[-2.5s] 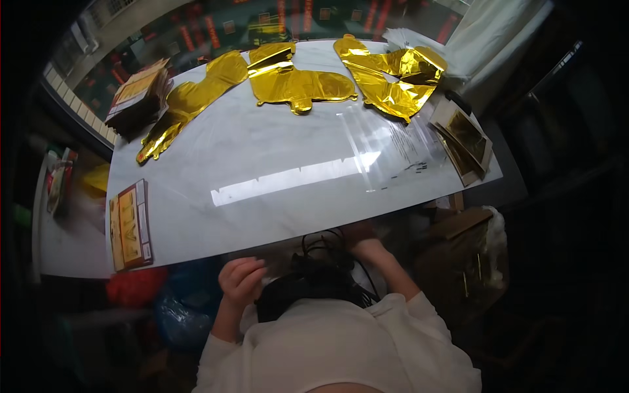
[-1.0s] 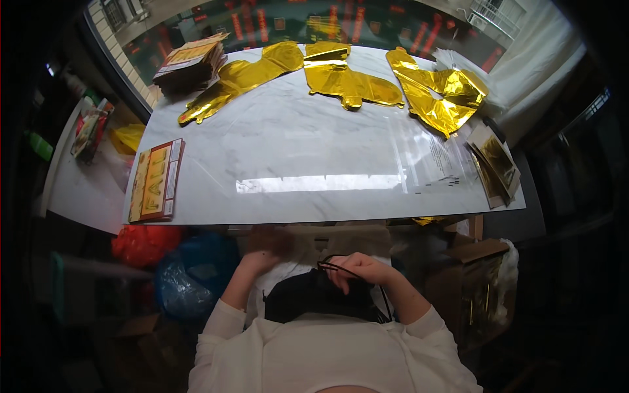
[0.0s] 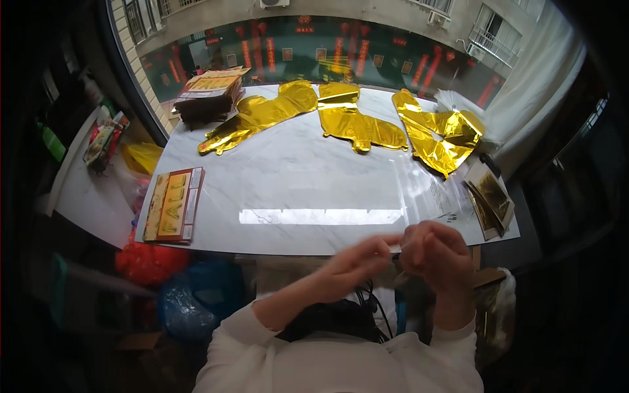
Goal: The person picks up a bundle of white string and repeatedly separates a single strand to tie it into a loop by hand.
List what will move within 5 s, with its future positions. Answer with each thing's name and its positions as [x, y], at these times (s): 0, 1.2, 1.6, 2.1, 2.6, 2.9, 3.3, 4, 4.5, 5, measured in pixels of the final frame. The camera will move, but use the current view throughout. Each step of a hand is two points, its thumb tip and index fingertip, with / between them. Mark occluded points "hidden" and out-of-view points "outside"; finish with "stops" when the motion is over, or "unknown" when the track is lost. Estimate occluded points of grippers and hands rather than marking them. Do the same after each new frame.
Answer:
white string: hidden [322, 208] [337, 268] [297, 233] [310, 249] [318, 259] [329, 273] [333, 266] [336, 261] [309, 246]
left hand: [381, 261]/[386, 260] [244, 190]/[244, 186] [362, 286]/[367, 211] [255, 198]/[273, 218] [345, 272]/[346, 284] [337, 276]/[337, 294] [305, 266]/[307, 283] [343, 286]/[346, 241] [323, 252]/[335, 261] [302, 230]/[310, 238]
right hand: [424, 236]/[416, 257] [409, 228]/[404, 239] [354, 272]/[357, 259] [363, 249]/[358, 250] [335, 261]/[349, 225] [328, 275]/[336, 267] [346, 273]/[341, 272] [335, 293]/[322, 282] [342, 273]/[336, 268] [322, 287]/[329, 273]

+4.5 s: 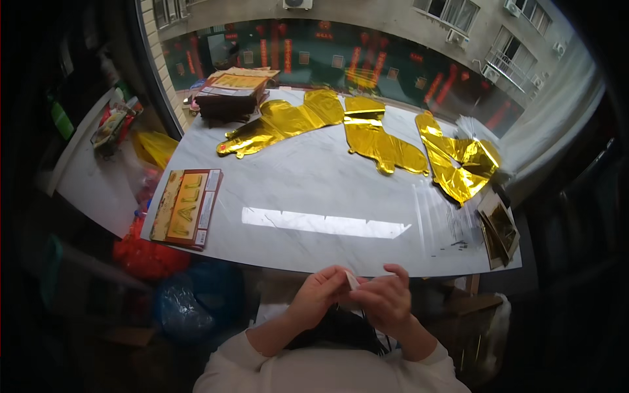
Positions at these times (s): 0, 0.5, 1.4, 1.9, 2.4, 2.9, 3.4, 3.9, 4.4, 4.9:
white string: [352, 281] [326, 264] [360, 289] [351, 284] [313, 253] [267, 213] [231, 181] stops
left hand: [343, 273]/[353, 283] [324, 250]/[332, 258] [357, 284]/[366, 282] [348, 284]/[356, 274] [309, 259]/[316, 250] [270, 206]/[250, 177] [292, 294]/[295, 286] [292, 290]/[292, 284] stops
right hand: [360, 295]/[357, 292] [338, 308]/[347, 294] [362, 294]/[369, 270] [357, 296]/[359, 289] [374, 315]/[367, 290] [377, 291]/[374, 286] [352, 288]/[345, 274] [339, 295]/[328, 285] [338, 300]/[325, 289] [329, 301]/[322, 292]

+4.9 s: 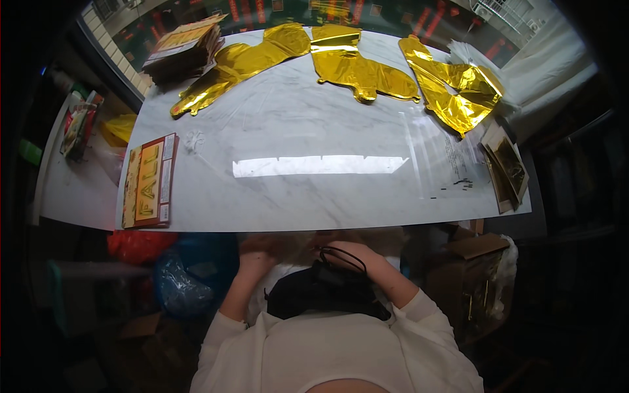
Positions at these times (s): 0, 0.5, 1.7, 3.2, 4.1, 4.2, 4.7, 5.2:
white string: hidden hidden [451, 244] [300, 202] [309, 223] [307, 223] [318, 258] [323, 236]
left hand: [273, 247]/[276, 240] [274, 250]/[274, 243] [398, 252]/[410, 253] [392, 287]/[397, 174] [237, 170]/[255, 204] [232, 170]/[251, 204] [275, 216]/[285, 234] [321, 246]/[334, 219]
right hand: [319, 255]/[310, 246] [316, 256]/[310, 249] [539, 222]/[525, 224] [375, 248]/[367, 233] [340, 230]/[337, 226] [339, 232]/[337, 227] [323, 249]/[323, 227] [332, 245]/[327, 237]

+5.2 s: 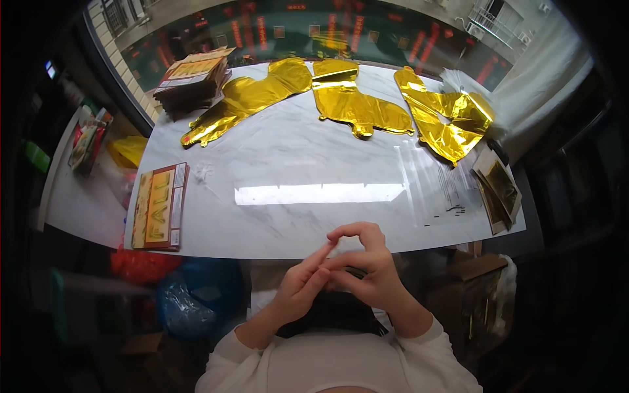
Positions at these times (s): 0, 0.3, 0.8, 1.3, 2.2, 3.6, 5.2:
white string: [325, 263] [329, 262] hidden hidden [199, 182] [215, 193] [215, 193]
left hand: [323, 272]/[335, 247] [319, 267]/[335, 265] [236, 222]/[247, 221] [197, 193]/[189, 180] [199, 185]/[198, 182] [282, 261]/[283, 250] [312, 269]/[311, 263]
right hand: [333, 271]/[329, 264] [335, 272]/[333, 263] [324, 294]/[318, 286] [337, 315]/[348, 294] [347, 284]/[349, 288] [349, 275]/[346, 270] [333, 267]/[334, 257]

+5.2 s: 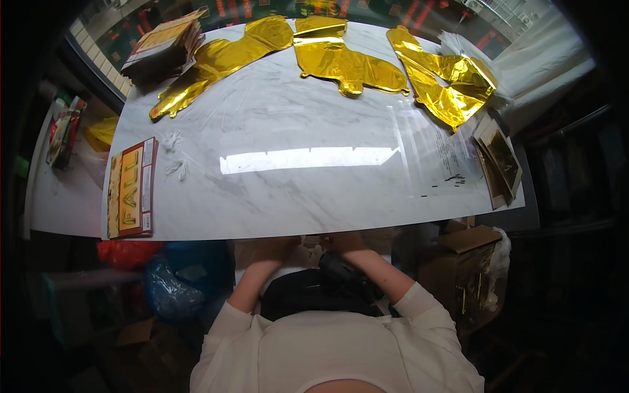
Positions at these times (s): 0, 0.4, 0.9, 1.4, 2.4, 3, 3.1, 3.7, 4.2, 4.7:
white string: hidden hidden [369, 276] [415, 268] [314, 271] [332, 278] [325, 274] [296, 256] [330, 288] [328, 276]
left hand: [298, 242]/[296, 235] [292, 255]/[293, 248] [351, 284]/[373, 257] [351, 278]/[351, 302] [287, 264]/[297, 265] [346, 320]/[344, 231] [359, 320]/[365, 247] [225, 221]/[249, 250] [315, 295]/[316, 305] [348, 277]/[348, 223]
right hand: [320, 238]/[321, 227] [326, 249]/[324, 244] [404, 273]/[395, 282] [475, 257]/[456, 259] [333, 280]/[324, 276] [339, 304]/[336, 298] [337, 312]/[336, 306] [331, 263]/[329, 245] [328, 266]/[326, 261] [337, 280]/[343, 264]

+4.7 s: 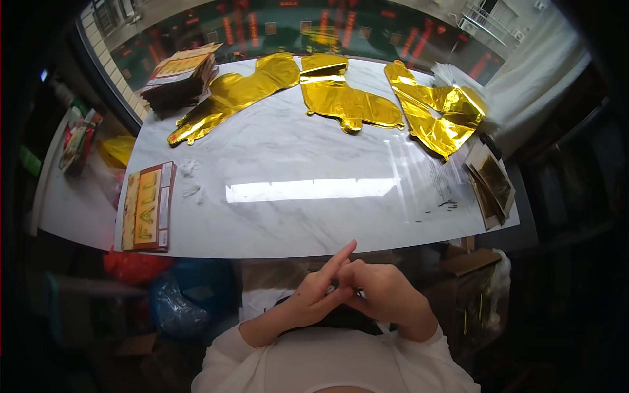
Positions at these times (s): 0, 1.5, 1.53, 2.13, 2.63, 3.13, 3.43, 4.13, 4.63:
white string: [331, 290] hidden hidden [215, 178] stops
white string: hidden hidden hidden hidden hidden [337, 274] [367, 345] [386, 274] [300, 279]
left hand: [349, 292]/[349, 245] [214, 186]/[207, 169] [218, 188]/[210, 169] [280, 284]/[290, 277] [303, 284]/[309, 277] [314, 294]/[322, 286] [372, 341]/[394, 297] [298, 292]/[306, 292] [228, 274]/[224, 270]
right hand: [340, 296]/[345, 280] [381, 272]/[381, 267] [382, 271]/[382, 267] [325, 262]/[323, 245] [325, 251]/[321, 237] [352, 279]/[351, 273] [383, 345]/[385, 346] [491, 249]/[512, 239] [376, 289]/[371, 290]

